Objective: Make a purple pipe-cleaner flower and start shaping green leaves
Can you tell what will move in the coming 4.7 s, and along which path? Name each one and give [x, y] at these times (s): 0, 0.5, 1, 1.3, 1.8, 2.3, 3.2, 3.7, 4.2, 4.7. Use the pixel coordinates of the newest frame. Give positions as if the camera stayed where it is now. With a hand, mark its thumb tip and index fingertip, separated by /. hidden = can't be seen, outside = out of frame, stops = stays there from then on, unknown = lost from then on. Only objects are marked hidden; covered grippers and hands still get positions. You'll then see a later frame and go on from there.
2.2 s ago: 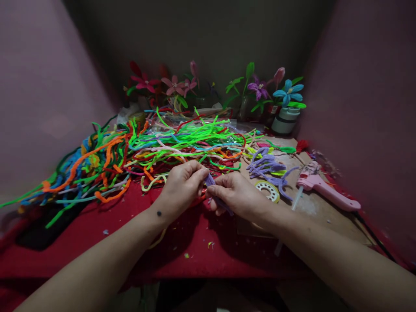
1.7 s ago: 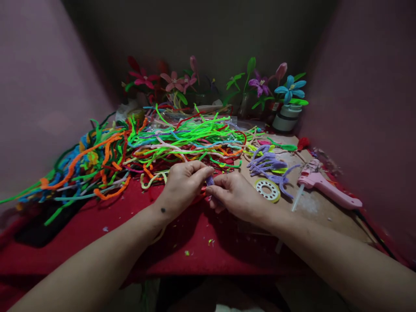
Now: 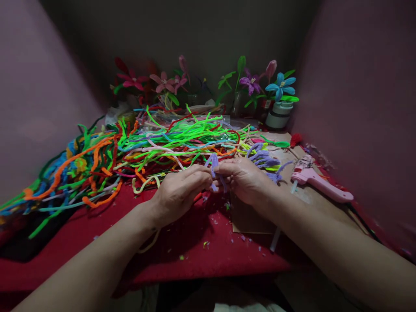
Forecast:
left hand: [207, 186]/[216, 188] [208, 185]/[207, 185] [207, 184]/[206, 186] [208, 185]/[201, 187] [206, 188]/[203, 195] [203, 177]/[202, 162] [211, 182]/[206, 179] [211, 187]/[209, 180] [205, 190]/[214, 177] [209, 178]/[205, 188]
right hand: [213, 172]/[214, 173] [214, 185]/[214, 178] [212, 185]/[212, 179] [210, 186]/[213, 179] [209, 188]/[208, 181] [208, 177]/[210, 173] [207, 173]/[212, 178] [207, 177]/[212, 180] [208, 177]/[210, 182] [208, 173]/[213, 180]

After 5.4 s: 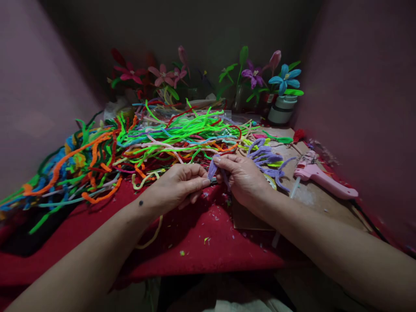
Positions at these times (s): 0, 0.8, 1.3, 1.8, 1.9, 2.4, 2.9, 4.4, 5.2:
purple pipe-cleaner petal: [213, 169] [210, 163] [201, 154] [203, 157] [204, 157] [206, 159] [205, 158] [214, 165] [213, 172]
left hand: [213, 181]/[205, 189] [208, 172]/[205, 181] [200, 168]/[201, 170] [206, 173]/[206, 171] [206, 173]/[206, 171] [210, 174]/[210, 172] [209, 173]/[210, 168] [206, 178]/[205, 176] [209, 183]/[204, 191]
right hand: [213, 158]/[218, 166] [211, 159]/[211, 166] [203, 169]/[201, 176] [208, 164]/[209, 171] [208, 167]/[208, 172] [207, 170]/[207, 176] [207, 165]/[210, 177] [211, 158]/[217, 166] [211, 157]/[215, 166]

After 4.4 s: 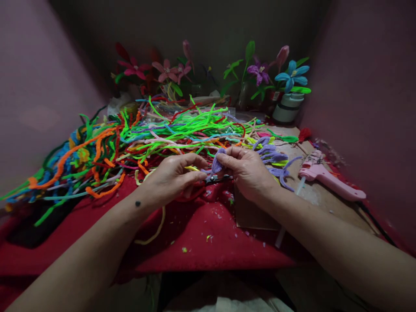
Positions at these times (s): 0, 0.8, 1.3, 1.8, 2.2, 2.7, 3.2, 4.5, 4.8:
purple pipe-cleaner petal: [218, 162] [217, 170] [215, 172] [212, 174] [209, 161] [207, 167] [203, 177] stops
left hand: [210, 176]/[209, 174] [213, 180]/[207, 189] [214, 183]/[208, 191] [213, 183]/[203, 192] [210, 173]/[203, 183] [208, 164]/[210, 162] [207, 166]/[205, 176] [208, 165]/[204, 175] [206, 168]/[207, 173]
right hand: [215, 155]/[221, 163] [215, 154]/[219, 164] [214, 156]/[220, 166] [213, 157]/[222, 165] [207, 163]/[212, 176] [205, 168]/[214, 182] [198, 182]/[210, 196] [201, 178]/[207, 189] [197, 178]/[209, 194]

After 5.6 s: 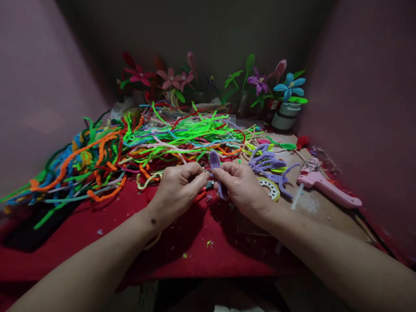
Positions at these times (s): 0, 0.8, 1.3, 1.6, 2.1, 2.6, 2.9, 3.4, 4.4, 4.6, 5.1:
purple pipe-cleaner petal: [214, 165] [218, 162] [219, 162] [213, 165] [221, 159] [221, 161] [213, 165] [208, 173] [216, 156] [222, 150] [222, 155]
left hand: [212, 176]/[202, 190] [226, 188]/[221, 191] [212, 178]/[211, 184] [210, 166]/[205, 175] [223, 194]/[214, 198] [218, 201]/[214, 206] [207, 169]/[207, 176] [213, 174]/[213, 180] [215, 166]/[206, 174] [212, 162]/[209, 169] [224, 177]/[221, 182]
right hand: [211, 169]/[216, 182] [214, 169]/[219, 179] [214, 167]/[219, 180] [209, 169]/[215, 182] [216, 164]/[222, 176] [217, 164]/[223, 178] [210, 171]/[212, 182] [207, 187]/[213, 195] [214, 165]/[220, 173] [214, 159]/[218, 162] [215, 163]/[219, 169]

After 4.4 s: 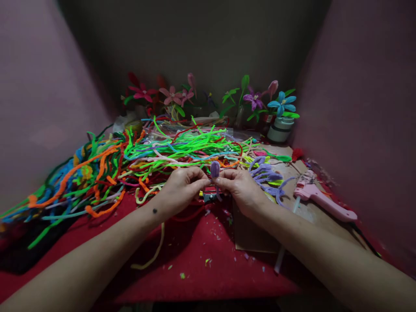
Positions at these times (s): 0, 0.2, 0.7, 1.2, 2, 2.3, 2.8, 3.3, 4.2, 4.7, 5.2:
purple pipe-cleaner petal: [214, 171] [220, 165] [221, 170] [218, 172] [212, 180] [211, 186] [208, 189] [211, 196] [209, 195] [218, 179] [218, 181]
left hand: [214, 181]/[206, 189] [211, 177]/[208, 184] [223, 191]/[220, 196] [204, 172]/[201, 179] [212, 184]/[206, 193] [213, 189]/[214, 188] [214, 187]/[214, 190] [212, 190]/[214, 197] [210, 185]/[209, 188] [215, 188]/[209, 192] [211, 184]/[206, 194]
right hand: [213, 180]/[219, 187] [213, 174]/[216, 177] [214, 178]/[218, 184] [214, 180]/[223, 191] [213, 190]/[219, 198] [212, 198]/[216, 202] [213, 201]/[216, 205] [208, 206]/[216, 211] [206, 203]/[217, 210] [213, 185]/[218, 193] [214, 186]/[218, 190]

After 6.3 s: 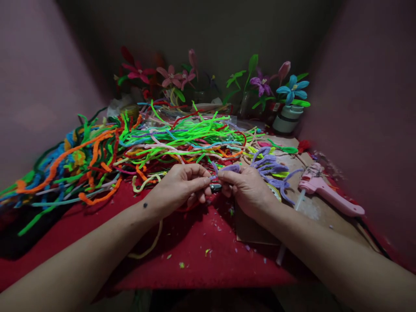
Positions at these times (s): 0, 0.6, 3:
purple pipe-cleaner petal: [228, 172] [225, 175] [240, 159]
left hand: [216, 180]/[212, 184] [217, 182]/[214, 182] [171, 184]/[169, 189]
right hand: [218, 174]/[225, 183] [213, 180]/[215, 179] [228, 159]/[230, 156]

